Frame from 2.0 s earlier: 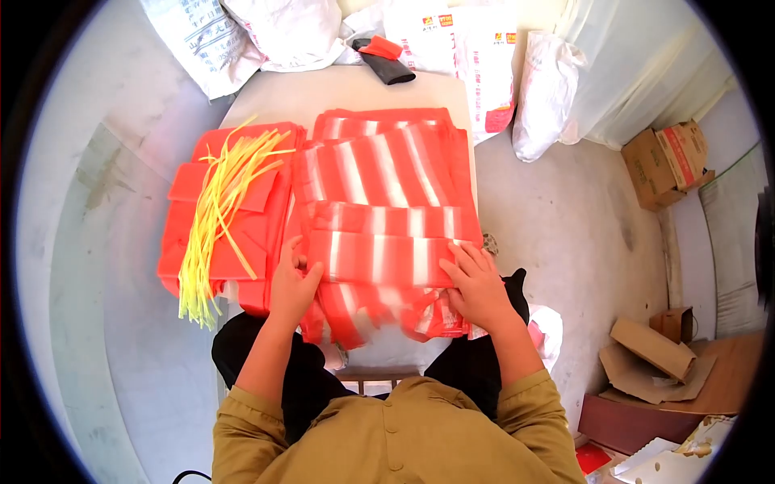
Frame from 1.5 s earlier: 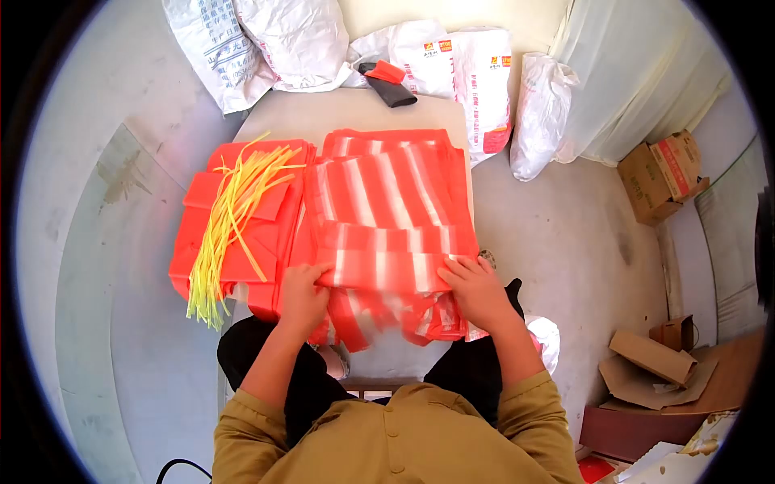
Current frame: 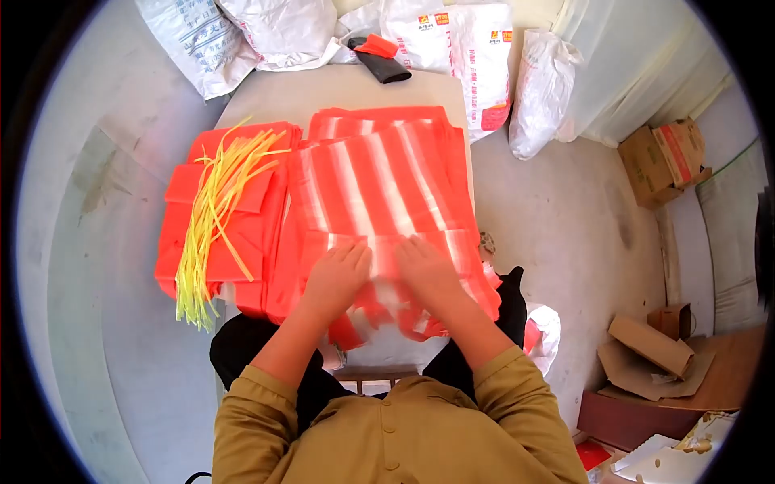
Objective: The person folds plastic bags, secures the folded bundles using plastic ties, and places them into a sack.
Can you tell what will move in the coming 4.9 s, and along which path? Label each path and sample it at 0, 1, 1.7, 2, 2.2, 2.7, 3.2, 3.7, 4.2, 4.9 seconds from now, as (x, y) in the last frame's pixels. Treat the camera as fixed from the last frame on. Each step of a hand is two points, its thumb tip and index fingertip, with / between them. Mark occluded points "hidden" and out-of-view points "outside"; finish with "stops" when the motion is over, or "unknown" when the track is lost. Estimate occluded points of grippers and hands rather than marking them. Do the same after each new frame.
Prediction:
folded red-and-white striped plastic bag bundle: (385, 258) (342, 262) (347, 253) (346, 261) (340, 261) (345, 261) (357, 257) (365, 260) (353, 263) (348, 260)
yellow plastic tie: (216, 221) (216, 221) (216, 221) (216, 221) (216, 221) (216, 221) (216, 221) (239, 214) (254, 229) (302, 260)
left hand: (360, 270)/(366, 251) (330, 299)/(318, 251) (328, 308)/(334, 261) (326, 308)/(332, 262) (328, 306)/(328, 257) (344, 323)/(331, 265) (266, 274)/(243, 254) (301, 283)/(315, 282) (332, 282)/(343, 293) (336, 293)/(325, 268)
right hand: (408, 268)/(400, 246) (364, 281)/(366, 245) (378, 170)/(376, 156) (336, 246)/(333, 219) (361, 217)/(377, 186) (342, 280)/(372, 232) (349, 279)/(379, 235) (357, 265)/(379, 238) (353, 270)/(375, 241) (405, 254)/(397, 233)

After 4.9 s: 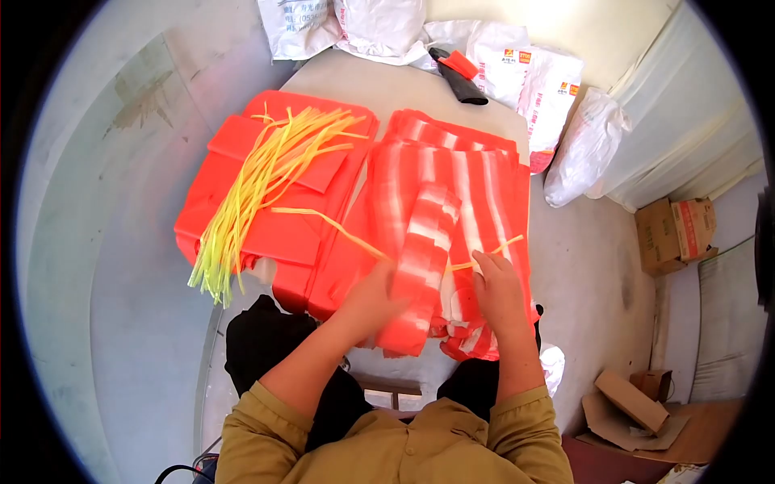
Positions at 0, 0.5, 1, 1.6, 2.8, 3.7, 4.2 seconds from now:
folded red-and-white striped plastic bag bundle: (420, 266) (436, 268) stops
yellow plastic tie: (383, 255) (391, 252) (395, 247) (454, 267) (456, 251) (444, 263) (443, 261)
left hand: (407, 299)/(395, 269) (373, 268)/(373, 241) (386, 251)/(395, 235) (397, 245)/(401, 244) (449, 258)/(447, 255) (417, 250)/(418, 245) (419, 251)/(412, 248)
right hand: (481, 273)/(478, 252) (495, 298)/(496, 301) (493, 264)/(482, 265) (505, 262)/(505, 252) (460, 267)/(459, 249) (471, 275)/(470, 273) (472, 272)/(473, 278)

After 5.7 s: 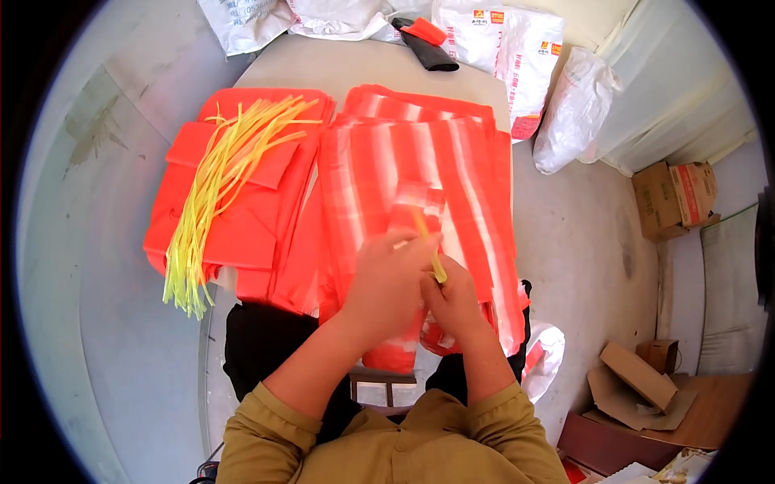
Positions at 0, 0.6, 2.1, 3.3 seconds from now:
folded red-and-white striped plastic bag bundle: (406, 273) (406, 273) (403, 285) (437, 282)
yellow plastic tie: (434, 257) (421, 260) (418, 273) (443, 258)
left hand: (421, 273)/(434, 252) (415, 268)/(414, 268) (392, 260)/(385, 242) (434, 317)/(426, 291)
right hand: (422, 276)/(418, 271) (425, 274)/(427, 265) (433, 300)/(443, 263) (460, 269)/(472, 225)

